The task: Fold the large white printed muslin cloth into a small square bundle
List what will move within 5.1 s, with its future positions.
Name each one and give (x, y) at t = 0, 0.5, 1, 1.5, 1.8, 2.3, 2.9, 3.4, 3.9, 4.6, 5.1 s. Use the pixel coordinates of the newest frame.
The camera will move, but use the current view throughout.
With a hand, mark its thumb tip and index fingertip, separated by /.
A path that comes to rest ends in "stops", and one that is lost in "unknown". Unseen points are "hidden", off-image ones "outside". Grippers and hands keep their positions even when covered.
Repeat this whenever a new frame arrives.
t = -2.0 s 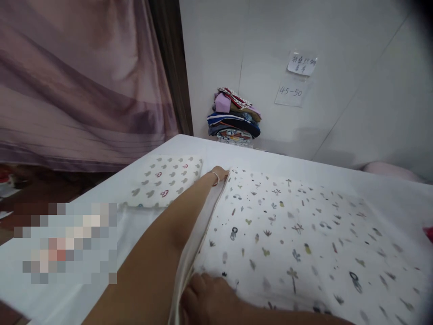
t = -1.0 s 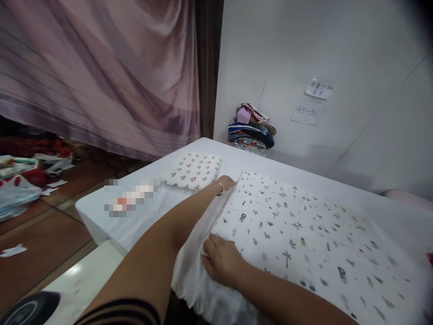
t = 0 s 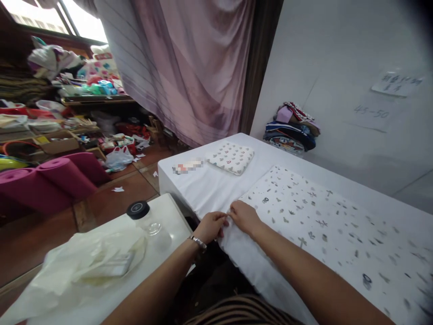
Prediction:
left hand: (226, 218)/(230, 220) (229, 215)/(228, 216) (228, 210)/(229, 212) (230, 212)/(231, 214) (234, 214)/(232, 215) (231, 210)/(230, 211) (233, 210)/(234, 215) (232, 210)/(233, 215) (233, 206)/(233, 212) (233, 211)/(232, 211) (236, 206)/(233, 200)
right hand: (230, 212)/(232, 213) (237, 209)/(235, 212) (235, 213)/(235, 213) (236, 211)/(236, 211) (237, 212)/(235, 210) (238, 210)/(235, 208) (237, 211)/(236, 209) (240, 210)/(237, 211) (239, 209)/(237, 208) (243, 206)/(240, 204) (244, 207)/(241, 209)

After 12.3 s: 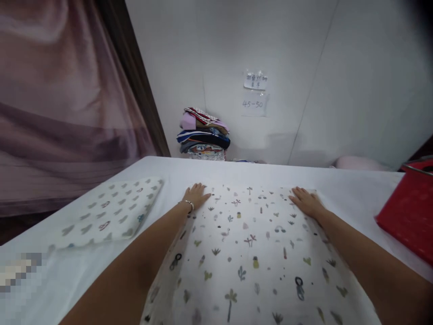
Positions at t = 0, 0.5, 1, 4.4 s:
left hand: (209, 195)/(205, 187) (203, 204)/(199, 194) (194, 185)/(195, 186) (193, 187)/(190, 186)
right hand: (292, 197)/(293, 191) (300, 210)/(300, 199) (306, 221)/(302, 213) (303, 217)/(303, 207)

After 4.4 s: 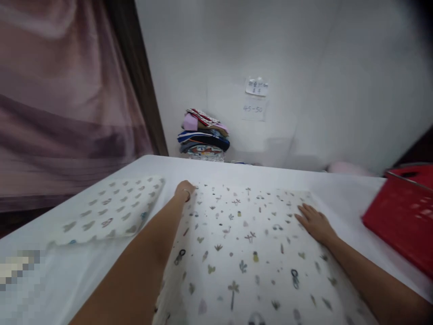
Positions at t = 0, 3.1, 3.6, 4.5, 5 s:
right hand: (298, 217)/(298, 208) outside outside (323, 272)/(316, 244) (263, 202)/(265, 193)

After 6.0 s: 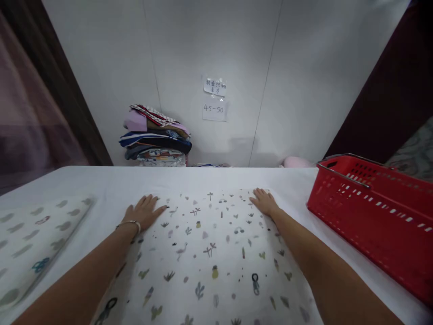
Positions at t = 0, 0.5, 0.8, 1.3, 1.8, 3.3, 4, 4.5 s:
large white printed muslin cloth: (207, 259) (205, 259) (205, 261) (206, 256) (207, 257) (207, 287) outside (201, 323)
right hand: (250, 200)/(253, 192) (267, 192)/(263, 187) (267, 190)/(265, 189) (260, 188)/(261, 181) (250, 223)/(250, 211) (291, 307)/(278, 275) outside outside

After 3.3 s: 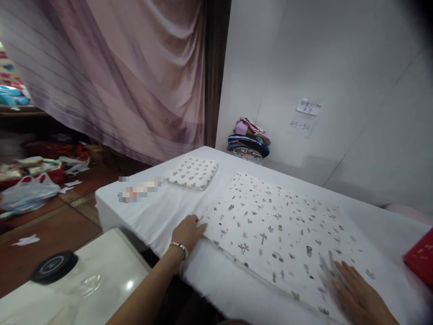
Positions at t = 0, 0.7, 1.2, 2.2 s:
left hand: (204, 222)/(199, 223) (203, 239)/(208, 237) (211, 240)/(216, 239) (217, 242)/(218, 244)
right hand: (335, 287)/(329, 266) (231, 257)/(232, 256) (235, 253)/(233, 256) (243, 257)/(237, 255)

